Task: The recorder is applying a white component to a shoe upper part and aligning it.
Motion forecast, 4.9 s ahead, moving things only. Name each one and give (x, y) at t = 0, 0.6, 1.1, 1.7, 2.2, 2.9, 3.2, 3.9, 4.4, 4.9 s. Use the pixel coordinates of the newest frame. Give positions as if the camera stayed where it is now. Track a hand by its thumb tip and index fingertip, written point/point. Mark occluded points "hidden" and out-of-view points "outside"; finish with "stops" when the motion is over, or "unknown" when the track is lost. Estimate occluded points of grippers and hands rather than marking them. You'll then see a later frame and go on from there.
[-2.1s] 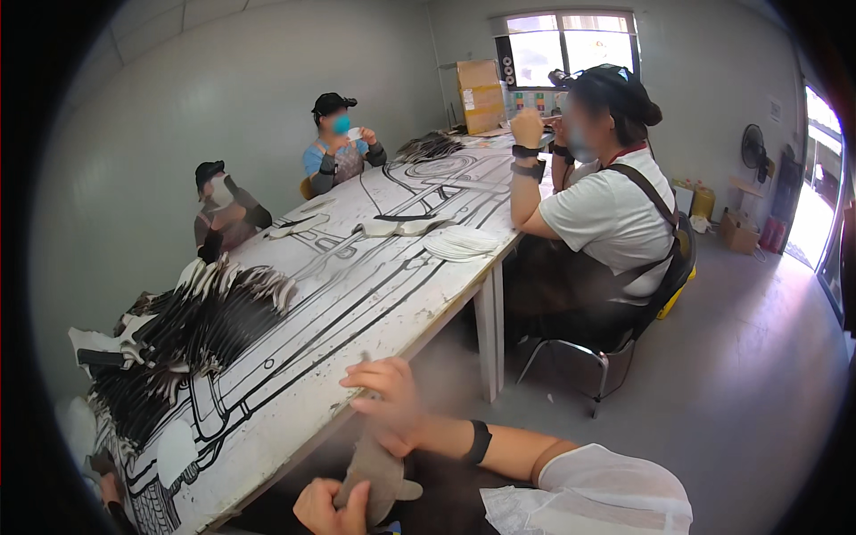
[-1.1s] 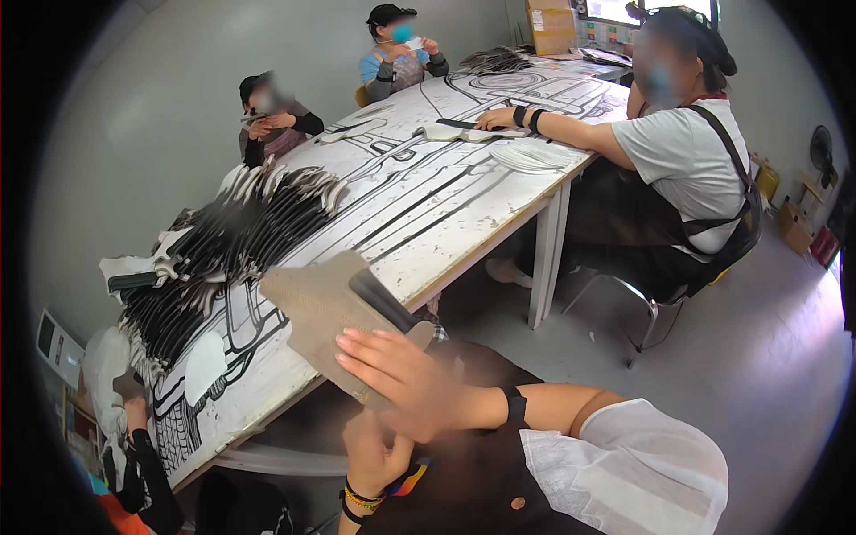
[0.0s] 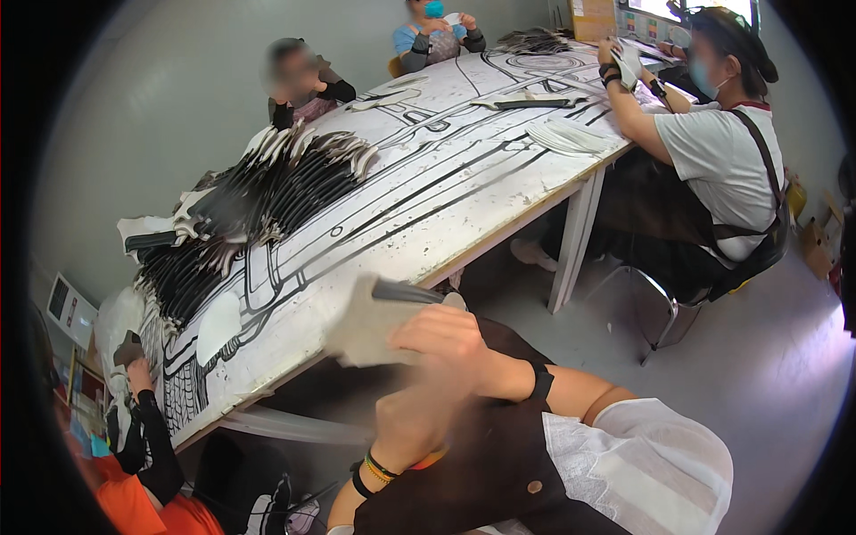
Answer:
grey shoe upper with black padded collar: (388, 325) (372, 333) (400, 343) (395, 343) (405, 348) (396, 361) (374, 367) (431, 367) stops
left hand: (443, 395)/(439, 399) (447, 403)/(445, 396) (438, 399)/(441, 398) (437, 393)/(422, 370) (414, 374)/(386, 349) (402, 376)/(376, 345) (397, 388)/(382, 352) (413, 380)/(407, 373) (407, 379)/(400, 377) (409, 382)/(399, 374)
right hand: (416, 362)/(405, 350) (421, 385)/(389, 345) (434, 379)/(414, 351) (441, 353)/(412, 336) (448, 358)/(417, 340) (438, 393)/(415, 370) (428, 398)/(393, 375) (442, 359)/(428, 347) (450, 348)/(436, 338) (449, 345)/(438, 339)

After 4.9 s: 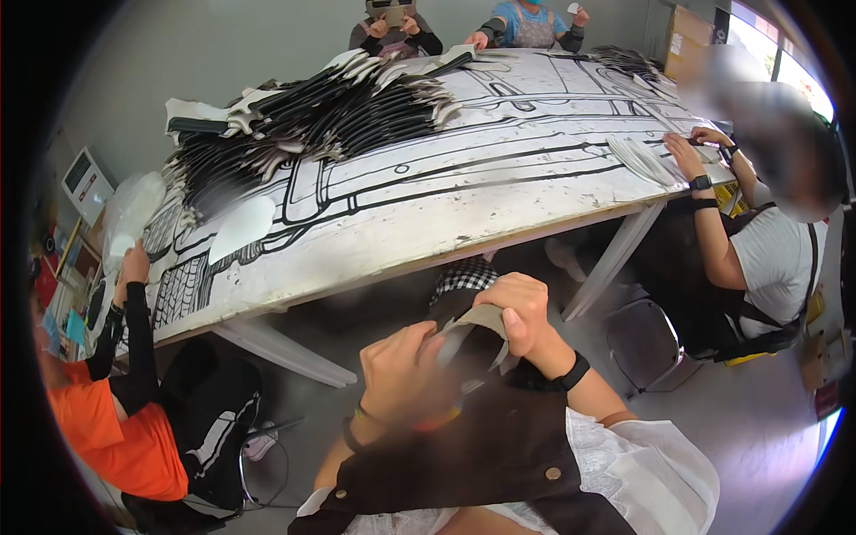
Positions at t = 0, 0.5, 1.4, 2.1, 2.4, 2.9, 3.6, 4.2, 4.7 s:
grey shoe upper with black padded collar: (475, 328) (454, 354) (447, 349) (411, 276) (380, 304) (386, 327) (440, 335) (430, 342) (448, 372)
grey shoe upper with black padded collar: hidden hidden hidden (481, 238) (488, 228) (479, 134) (497, 172) stops
left hand: (441, 338)/(433, 328) (426, 356)/(432, 334) (439, 345)/(436, 336) (382, 272)/(375, 268) (358, 314)/(357, 302) (361, 332)/(358, 349) (363, 345)/(362, 340) (410, 335)/(406, 335) (431, 338)/(425, 339)
right hand: (498, 312)/(482, 304) (453, 353)/(443, 329) (448, 341)/(450, 330) (491, 220)/(501, 197) (503, 207)/(515, 185) (473, 104)/(489, 103) (409, 288)/(406, 276) (432, 327)/(413, 327) (444, 334)/(437, 327)

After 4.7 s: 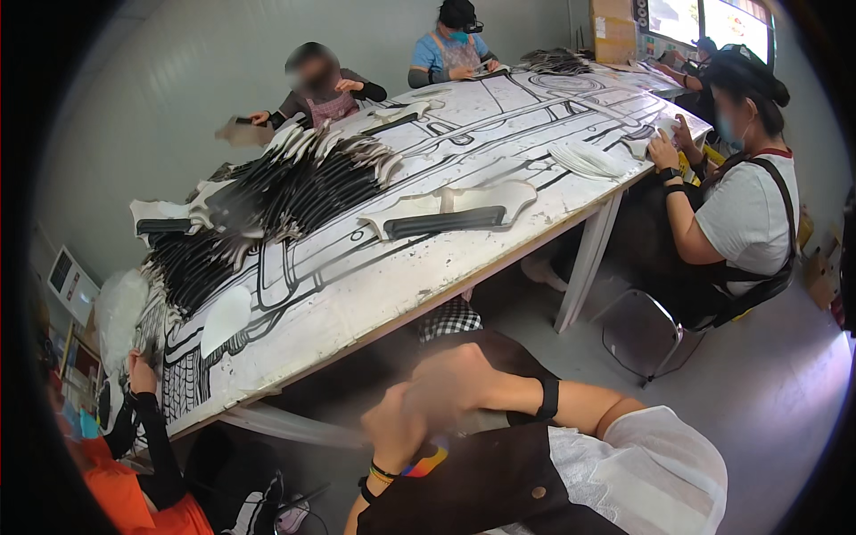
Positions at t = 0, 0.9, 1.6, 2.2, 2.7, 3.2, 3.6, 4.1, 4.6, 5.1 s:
grey shoe upper with black padded collar: (441, 417) (450, 387) (441, 394) (472, 363) (396, 280) (422, 312) (440, 334) (461, 357) (430, 340) (452, 362)
left hand: (418, 389)/(412, 392) (413, 394)/(409, 400) (411, 432)/(393, 411) (429, 408)/(412, 399) (402, 405)/(385, 407) (332, 369)/(339, 361) (316, 367)/(319, 361) (382, 302)/(394, 298) (397, 315)/(416, 315) (376, 348)/(399, 351)
right hand: (427, 384)/(422, 378) (474, 362)/(448, 355) (457, 356)/(430, 357) (378, 410)/(366, 384) (425, 314)/(419, 297) (403, 390)/(390, 359) (413, 398)/(388, 367) (409, 322)/(396, 313) (394, 303)/(391, 316) (426, 266)/(426, 313)

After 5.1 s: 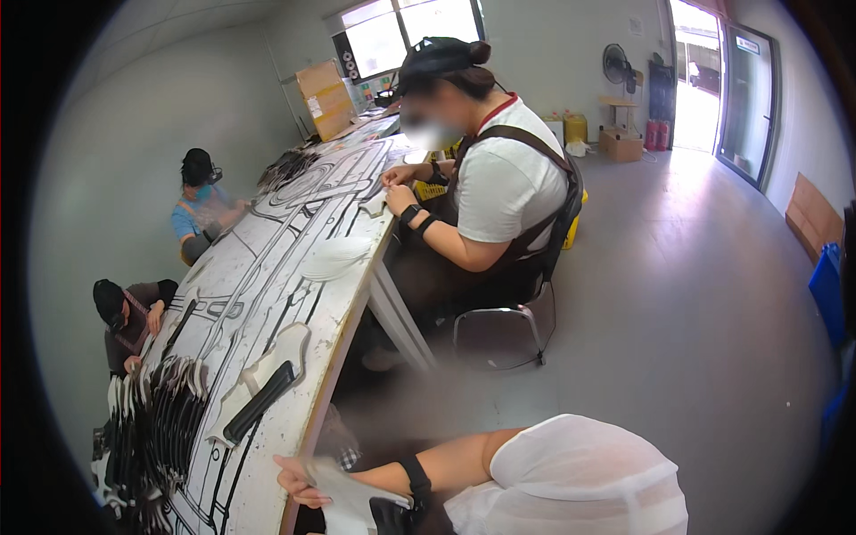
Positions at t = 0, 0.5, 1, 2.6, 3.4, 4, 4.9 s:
grey shoe upper with black padded collar: (358, 502) (353, 500) (373, 530) (86, 412) hidden hidden hidden
left hand: (301, 531)/(318, 522) (271, 531)/(296, 531) outside (84, 440)/(92, 444) outside outside outside
right hand: (273, 450)/(304, 484) (283, 445)/(303, 479) (315, 475)/(314, 505) (259, 440)/(263, 454) (256, 445)/(264, 457) (260, 430)/(264, 436) (251, 449)/(254, 458)

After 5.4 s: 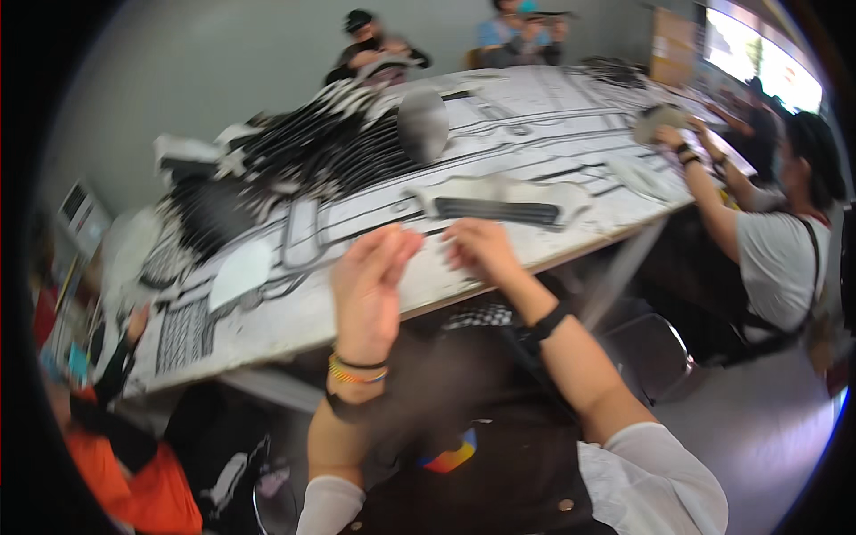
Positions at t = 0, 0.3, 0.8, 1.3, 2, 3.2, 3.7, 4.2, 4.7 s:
grey shoe upper with black padded collar: (498, 202) (498, 202) (498, 202) (486, 206) (496, 200) (413, 252) (408, 259) (433, 256) (433, 256)
white half-oval heel reinforcement sheet: (241, 272) (241, 272) (241, 272) (241, 272) (240, 277) (239, 280) (239, 279) (388, 294) (404, 266)
left hand: (389, 237)/(396, 227) (366, 257)/(370, 241) (366, 269)/(361, 242) (288, 280)/(287, 273) (238, 283)/(214, 273) (250, 293)/(220, 287) (235, 280)/(219, 281) (352, 283)/(347, 284) (366, 281)/(360, 281)
right hand: (455, 231)/(443, 240) (443, 234)/(433, 246) (447, 232)/(437, 244) (442, 240)/(445, 231) (446, 224)/(449, 207) (490, 211)/(479, 203) (482, 215)/(469, 215) (434, 287)/(429, 273) (459, 251)/(454, 245)

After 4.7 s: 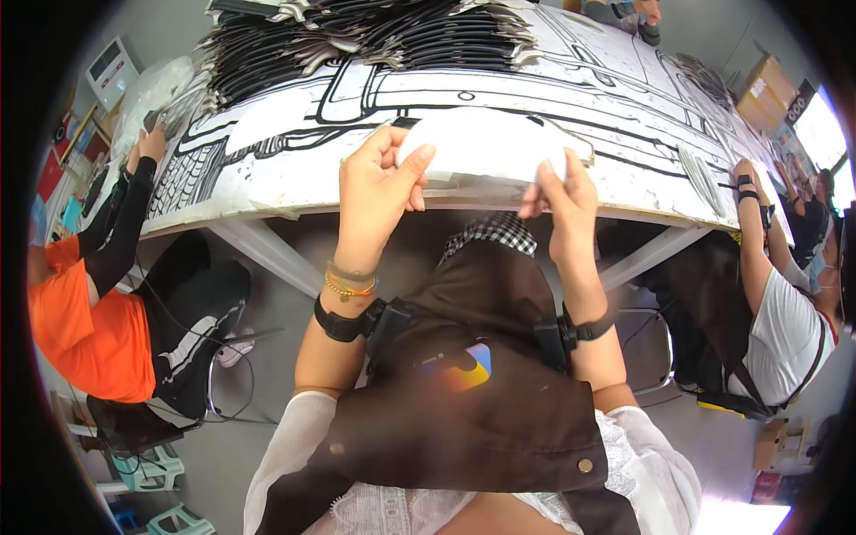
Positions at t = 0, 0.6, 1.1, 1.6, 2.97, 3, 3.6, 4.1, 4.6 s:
grey shoe upper with black padded collar: (535, 147) (467, 139) (469, 139) (470, 139) stops
white half-oval heel reinforcement sheet: (481, 144) (473, 151) (474, 155) stops
left hand: (432, 144)/(422, 144) (435, 152)/(418, 141) (438, 159)/(421, 147) stops
right hand: (544, 157)/(536, 150) (518, 148)/(543, 168) (519, 149)/(535, 165) (519, 146)/(527, 151) (519, 150)/(527, 163) (519, 150)/(527, 163) (521, 161)/(532, 172) (520, 161)/(530, 171) (529, 184)/(535, 189)

